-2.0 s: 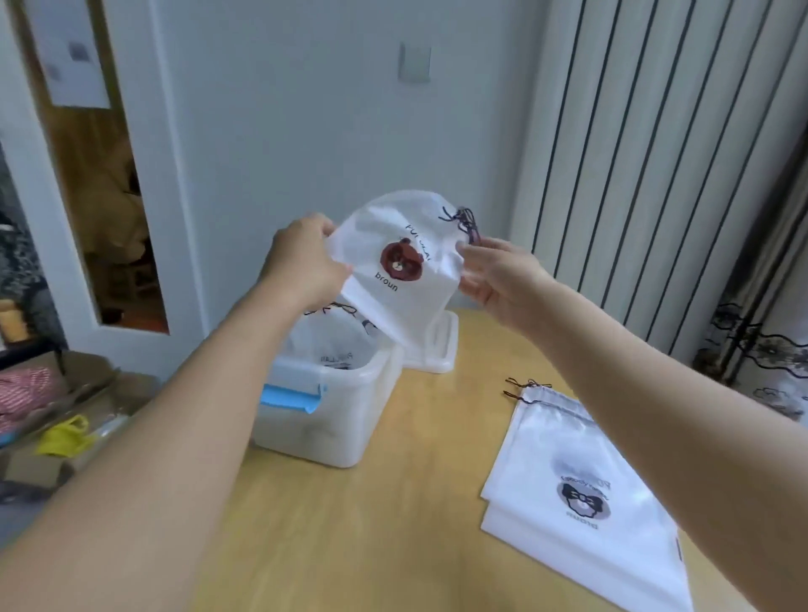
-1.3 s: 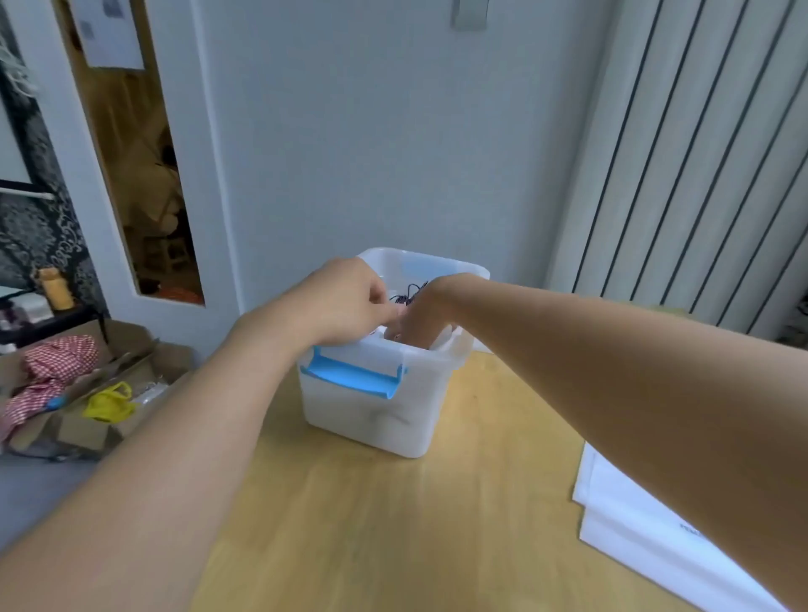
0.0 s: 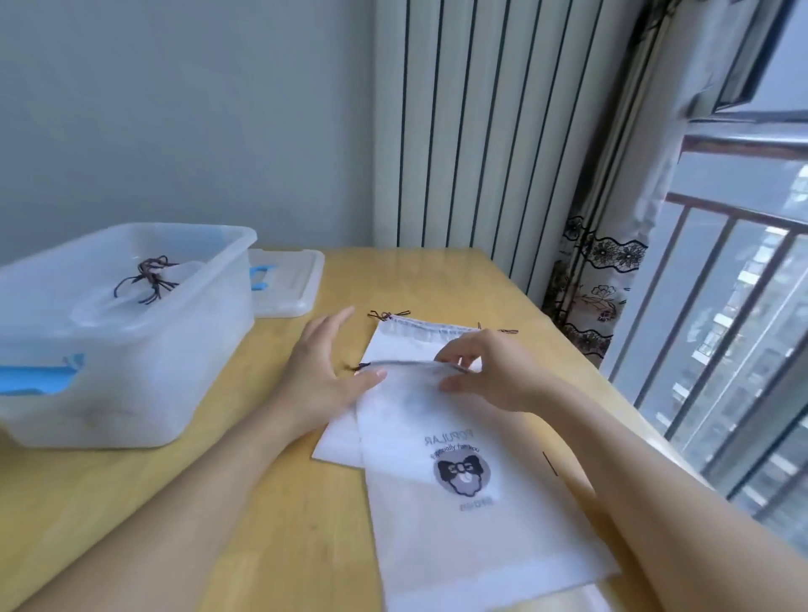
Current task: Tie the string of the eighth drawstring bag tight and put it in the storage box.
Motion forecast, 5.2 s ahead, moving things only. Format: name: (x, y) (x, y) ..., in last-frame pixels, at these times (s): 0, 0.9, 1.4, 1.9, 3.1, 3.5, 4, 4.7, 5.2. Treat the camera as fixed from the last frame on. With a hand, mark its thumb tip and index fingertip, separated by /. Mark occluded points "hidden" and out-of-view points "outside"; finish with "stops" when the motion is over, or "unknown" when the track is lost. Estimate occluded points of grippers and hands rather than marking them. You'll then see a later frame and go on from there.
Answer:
white drawstring bag with black bow print: (461, 473) (437, 441) (415, 434) (423, 428) (384, 508) (419, 553) (427, 538) (427, 538) (447, 508)
left hand: (381, 370)/(360, 313) (319, 326)/(311, 354) (291, 326)/(294, 338) (282, 316)/(284, 326) (403, 353)/(397, 310) (466, 421)/(457, 420) (415, 348)/(435, 353) (411, 342)/(436, 340) (379, 333)/(407, 333)
right hand: (441, 386)/(439, 372) (504, 309)/(514, 334) (491, 313)/(515, 339) (531, 299)/(538, 326) (415, 403)/(415, 392) (423, 284)/(412, 298) (416, 322)/(413, 332) (461, 298)/(467, 312) (391, 384)/(414, 394)

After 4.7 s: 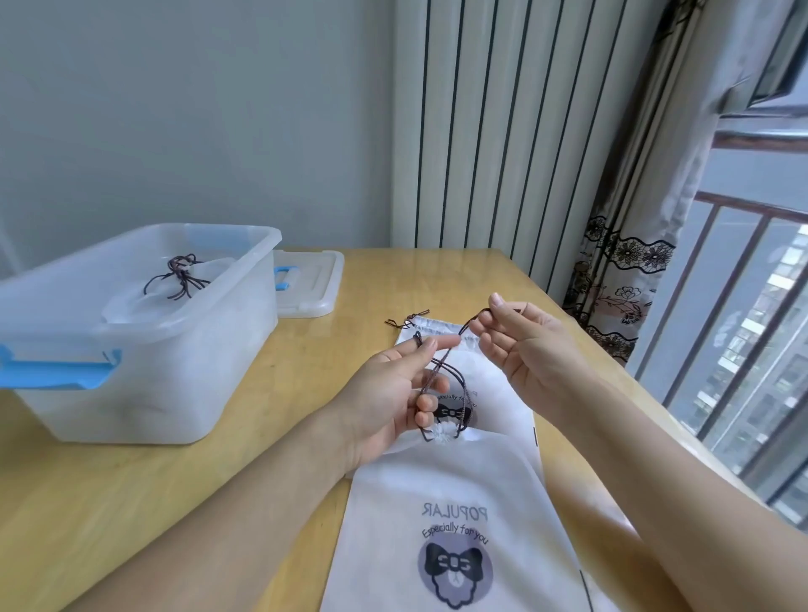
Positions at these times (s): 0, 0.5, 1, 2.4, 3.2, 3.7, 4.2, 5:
white drawstring bag with black bow print: (454, 543) (473, 512) (470, 516) (461, 451) (457, 499) (475, 497) (448, 502) (459, 506)
left hand: (438, 342)/(462, 340) (404, 333)/(432, 332) (410, 327)/(425, 365) (425, 377)/(373, 379) (438, 355)/(444, 381) (423, 350)/(432, 371) (424, 355)/(436, 371) (438, 353)/(444, 389)
right hand: (488, 298)/(493, 312) (418, 384)/(442, 394) (440, 332)/(418, 367) (452, 405)/(467, 377) (446, 379)/(477, 404) (444, 364)/(484, 392) (460, 356)/(466, 382) (453, 341)/(456, 358)

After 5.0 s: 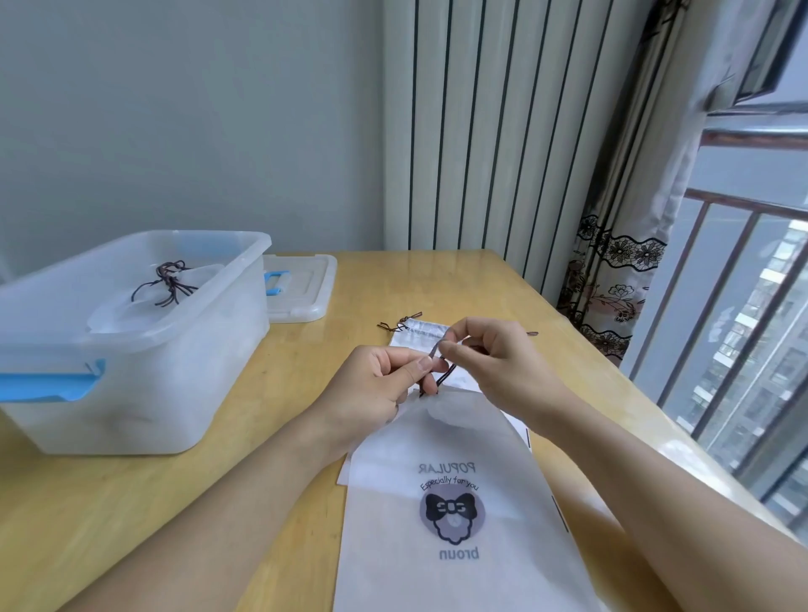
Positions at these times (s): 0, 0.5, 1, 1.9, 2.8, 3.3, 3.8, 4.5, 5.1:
white drawstring bag with black bow print: (452, 510) (456, 510) (458, 510) (463, 495) (449, 490) (441, 490) (404, 473) (389, 461) (395, 471)
left hand: (429, 356)/(436, 392) (428, 370)/(432, 397) (431, 376)/(447, 382) (419, 378)/(438, 374) (411, 345)/(436, 374) (448, 371)/(449, 377) (410, 350)/(425, 354) (411, 349)/(416, 348) (412, 356)/(422, 353)
right hand: (444, 344)/(448, 361) (446, 350)/(449, 368) (451, 349)/(467, 356) (463, 342)/(443, 329) (432, 353)/(437, 368) (431, 378)/(443, 389) (435, 376)/(437, 375) (438, 376)/(430, 376) (422, 380)/(424, 381)

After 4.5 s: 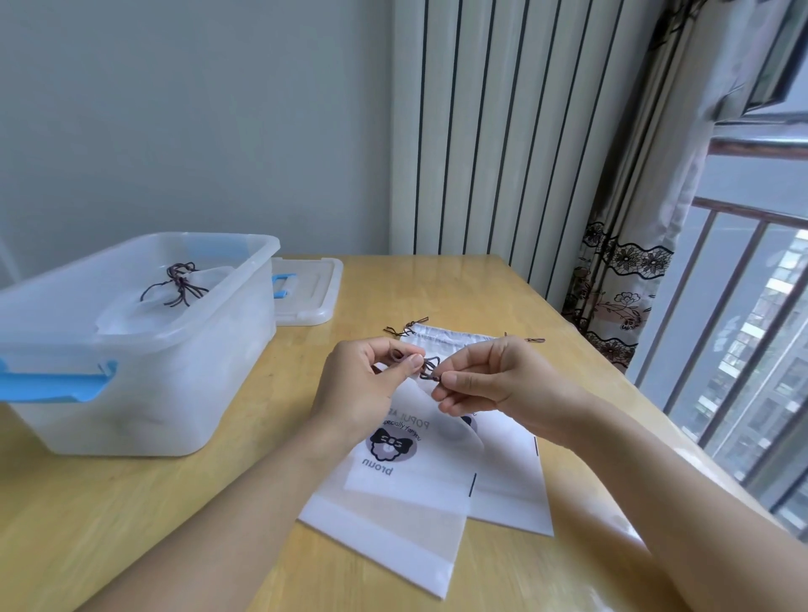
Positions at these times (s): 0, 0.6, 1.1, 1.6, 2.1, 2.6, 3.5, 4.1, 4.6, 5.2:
white drawstring bag with black bow print: (396, 467) (403, 477) (392, 504) (393, 491) (421, 503) (399, 506) (418, 517) (414, 513) stops
left hand: (419, 354)/(424, 354) (421, 361)/(430, 358) (419, 359)/(429, 358) (408, 356)/(415, 356) (421, 358)/(428, 358) (425, 370)/(437, 361) (432, 379)/(440, 368) (433, 378)/(435, 357) (425, 368)/(423, 368) (420, 368)/(424, 366)
right hand: (447, 382)/(438, 382) (430, 385)/(432, 387) (432, 369)/(437, 378) (414, 378)/(419, 393) (418, 384)/(426, 390) (417, 379)/(411, 387) (436, 382)/(431, 362) (439, 361)/(437, 376) (427, 378)/(428, 376) (424, 384)/(438, 375)

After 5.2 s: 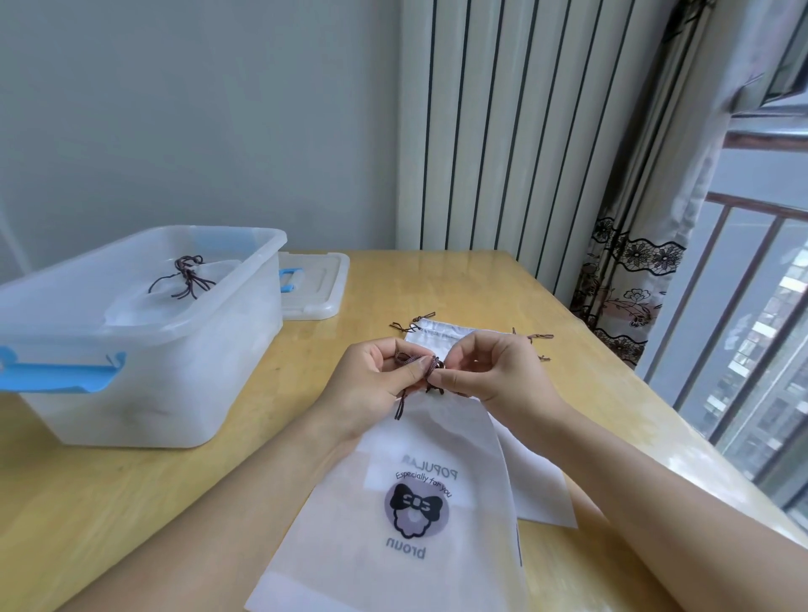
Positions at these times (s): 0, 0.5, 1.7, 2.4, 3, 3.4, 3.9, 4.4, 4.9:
white drawstring bag with black bow print: (415, 505) (420, 501) (426, 503) (373, 490) (424, 487) (398, 500) (400, 501) (396, 495) (399, 493)
left hand: (427, 363)/(431, 361) (440, 370)/(441, 366) (446, 373)/(448, 367) (433, 367)/(446, 364) (420, 354)/(429, 332) (434, 361)/(439, 372) (441, 369)/(448, 377) (434, 351)/(446, 358) (431, 357)/(435, 360)
right hand: (432, 379)/(445, 370) (440, 372)/(455, 375) (464, 326)/(445, 365) (440, 377)/(433, 383) (452, 350)/(454, 368) (437, 353)/(436, 374) (447, 353)/(461, 374) (445, 343)/(462, 366) (456, 343)/(464, 363)

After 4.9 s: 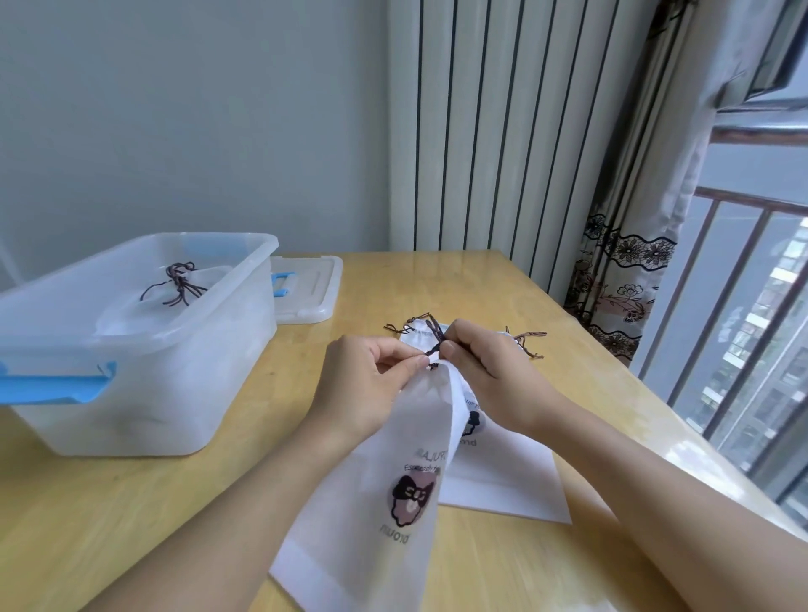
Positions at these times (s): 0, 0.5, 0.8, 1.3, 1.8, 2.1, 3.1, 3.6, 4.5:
white drawstring bag with black bow print: (395, 495) (379, 487) (386, 497) (400, 492) (405, 489) (376, 497) (371, 502) (412, 485) (416, 482)
left hand: (424, 358)/(428, 361) (418, 359)/(419, 330) (428, 376)/(424, 344) (435, 363)/(446, 352) (442, 374)/(445, 341) (428, 370)/(442, 370) (429, 379)/(440, 390) (427, 378)/(441, 380) (429, 368)/(440, 377)
right hand: (448, 343)/(457, 363) (443, 341)/(460, 372) (433, 347)/(444, 380) (441, 344)/(445, 371) (438, 350)/(443, 377) (436, 364)/(450, 390) (436, 386)/(428, 367) (434, 376)/(426, 373) (430, 372)/(430, 377)

